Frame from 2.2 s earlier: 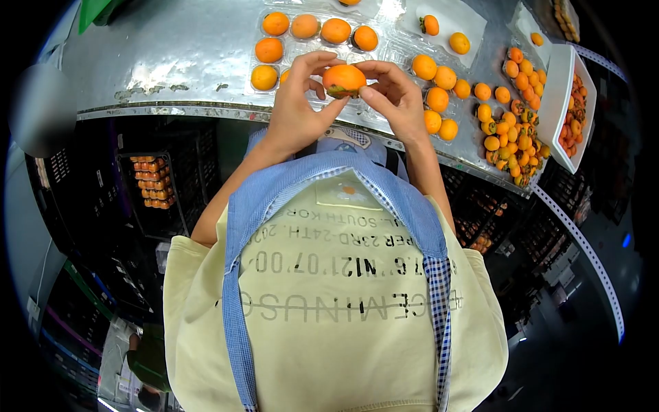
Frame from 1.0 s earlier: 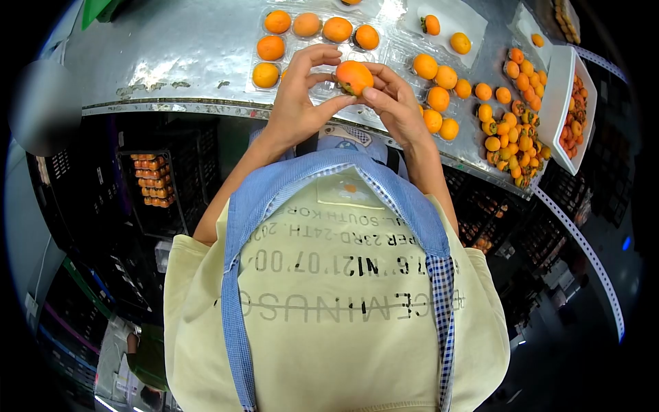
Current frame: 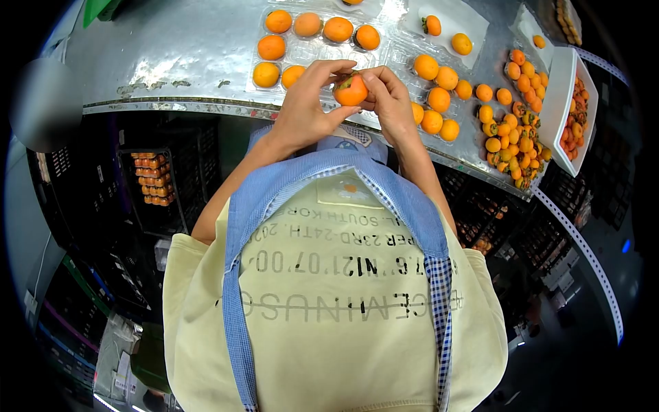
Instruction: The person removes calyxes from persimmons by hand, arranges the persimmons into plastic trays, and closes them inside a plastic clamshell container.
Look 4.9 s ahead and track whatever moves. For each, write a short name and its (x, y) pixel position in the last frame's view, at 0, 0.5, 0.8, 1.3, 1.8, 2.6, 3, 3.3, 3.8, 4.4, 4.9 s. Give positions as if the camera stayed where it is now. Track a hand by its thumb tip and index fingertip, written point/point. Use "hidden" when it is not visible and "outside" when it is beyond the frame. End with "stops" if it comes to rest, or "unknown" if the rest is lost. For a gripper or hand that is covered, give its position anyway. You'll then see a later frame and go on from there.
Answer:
orange persimmon: (350, 90) (348, 85) (350, 77) (359, 73) (360, 73) (376, 76) (425, 90) (417, 90) stops
left hand: (357, 109)/(354, 65) (346, 101)/(345, 64) (350, 99)/(347, 59) (345, 99)/(350, 65) (344, 84)/(338, 54) (344, 79)/(337, 63) (340, 79)/(340, 70) (331, 78)/(331, 69) unknown
right hand: (365, 74)/(357, 76) (338, 99)/(349, 70) (343, 90)/(354, 62) (348, 88)/(363, 57) (350, 91)/(366, 55) (373, 90)/(394, 65) (427, 101)/(439, 79) (424, 98)/(429, 82) (427, 95)/(429, 85) (418, 93)/(418, 84) (376, 101)/(372, 94)

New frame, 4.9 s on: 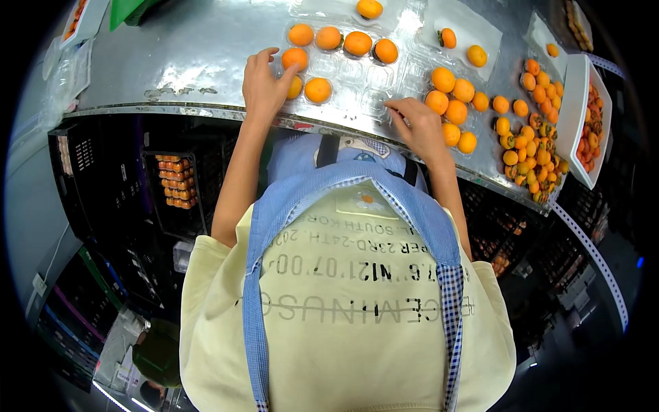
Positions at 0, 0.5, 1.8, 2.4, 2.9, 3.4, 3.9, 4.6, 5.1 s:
deep orange persimmon: (357, 43) (357, 43) (380, 58) (401, 76) (395, 78) (393, 80) (392, 81) (405, 90) (404, 91)
left hand: (299, 67)/(277, 53) (333, 52)/(324, 22) (350, 36)/(400, 49) (402, 85)/(384, 46) (388, 73)/(384, 68) (377, 63)/(377, 58) (374, 67)/(398, 71) (395, 100)/(402, 63) (396, 106)/(404, 62)
right hand: (393, 113)/(390, 106) (386, 116)/(384, 110) (392, 90)/(410, 47) (391, 92)/(413, 56) (384, 94)/(413, 55) (380, 99)/(401, 60) (390, 98)/(405, 62) (411, 106)/(419, 81) (407, 109)/(420, 82)

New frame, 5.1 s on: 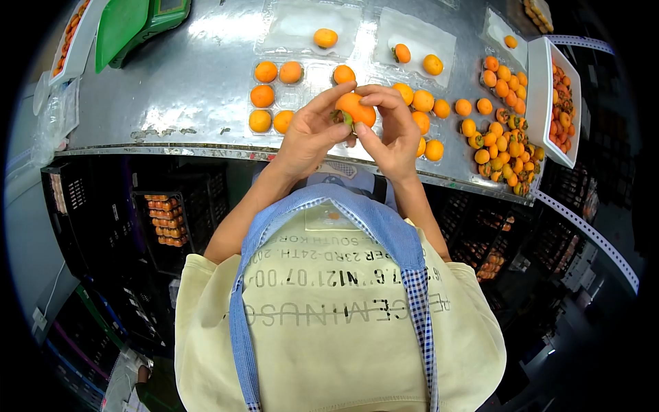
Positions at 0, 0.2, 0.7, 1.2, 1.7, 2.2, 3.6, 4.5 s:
deep orange persimmon: (354, 112) (340, 120) (325, 130) (335, 114) (336, 117) (334, 118) (336, 106) (519, 75)
left hand: (345, 127)/(350, 86) (328, 99)/(357, 98) (304, 88)/(345, 124) (322, 99)/(346, 107) (318, 96)/(345, 120) (321, 100)/(349, 106) (341, 119)/(334, 84) (381, 137)/(390, 109)
right hand: (356, 128)/(362, 101) (357, 129)/(359, 102) (340, 143)/(340, 128) (351, 118)/(351, 113) (351, 118)/(350, 117) (350, 125)/(349, 123) (351, 121)/(353, 114) (510, 71)/(516, 69)

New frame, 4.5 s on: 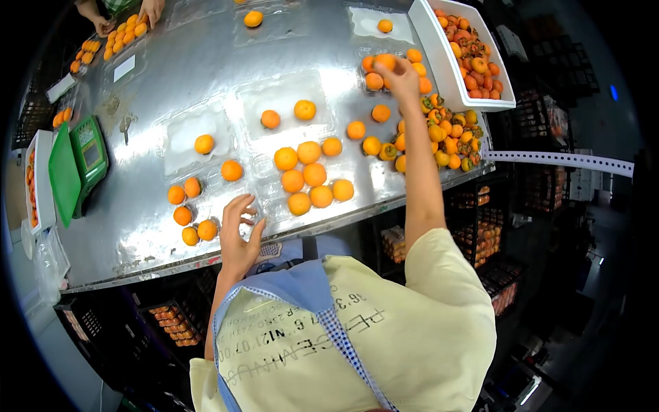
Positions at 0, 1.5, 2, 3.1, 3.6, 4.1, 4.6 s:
orange persimmon with dark calyx: (232, 171) (232, 171) (230, 171) (216, 205) (216, 203) (212, 205) (212, 210)
left hand: (262, 222)/(252, 198) (260, 225)/(261, 214) (222, 232)/(223, 223) (191, 202)/(219, 189) (193, 210)/(212, 186) (194, 214)/(207, 184) (192, 218)/(205, 190)
right hand: (375, 66)/(386, 57) (310, 111)/(307, 99) (233, 183)/(221, 164) (219, 222)/(209, 197) (222, 210)/(217, 194) (221, 215)/(216, 207) (225, 222)/(219, 222)

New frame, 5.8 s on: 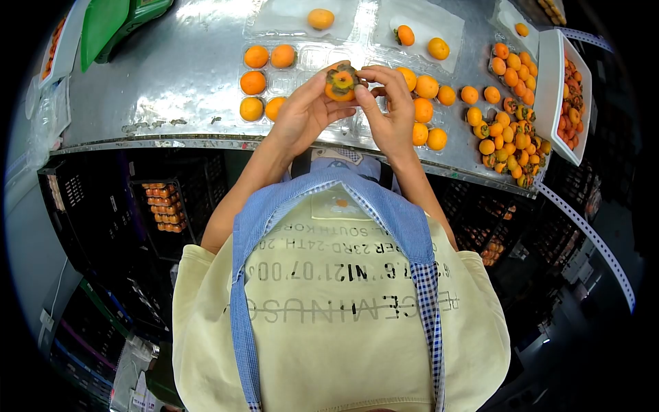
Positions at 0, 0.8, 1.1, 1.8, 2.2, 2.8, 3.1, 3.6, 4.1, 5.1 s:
orange persimmon with dark calyx: (342, 82) (339, 84) (342, 84) (342, 85) (343, 86) (347, 90) (345, 89) (350, 88) (355, 94) (533, 65)
left hand: (319, 72)/(348, 69) (321, 78)/(339, 65) (337, 94)/(338, 63) (350, 106)/(336, 67) (351, 109)/(338, 68) (350, 106)/(345, 71) (343, 95)/(341, 68) (321, 75)/(346, 72) (335, 82)/(354, 77) (381, 99)/(387, 95)
right hand: (355, 93)/(360, 74) (353, 94)/(360, 75) (354, 96)/(361, 75) (361, 91)/(359, 81) (352, 99)/(360, 82) (360, 93)/(363, 88) (360, 92)/(362, 83) (343, 108)/(354, 72) (345, 110)/(359, 75) (521, 61)/(531, 60)

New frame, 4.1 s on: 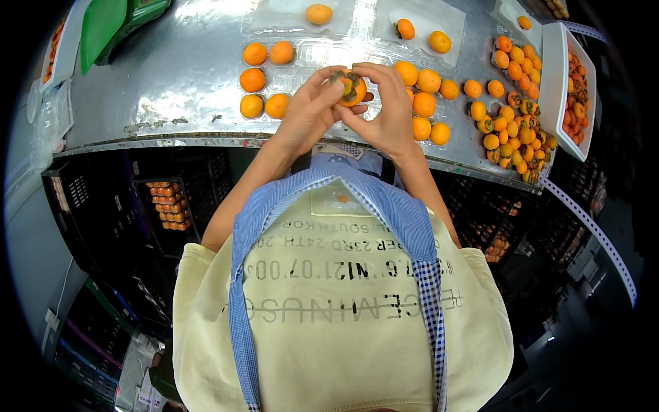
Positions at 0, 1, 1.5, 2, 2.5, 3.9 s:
orange persimmon with dark calyx: (349, 89) (536, 57) (523, 41) (519, 41) (518, 41) (473, 31)
left hand: (332, 77)/(352, 72) (380, 93)/(387, 89) (394, 96)/(394, 91) (393, 94)/(394, 89) (394, 98)/(395, 92) (218, 100)/(218, 93)
right hand: (343, 105)/(356, 69) (524, 54)/(534, 53) (516, 43)/(520, 34) (514, 41)/(518, 35) (513, 41)/(519, 36) (278, 118)/(272, 96)

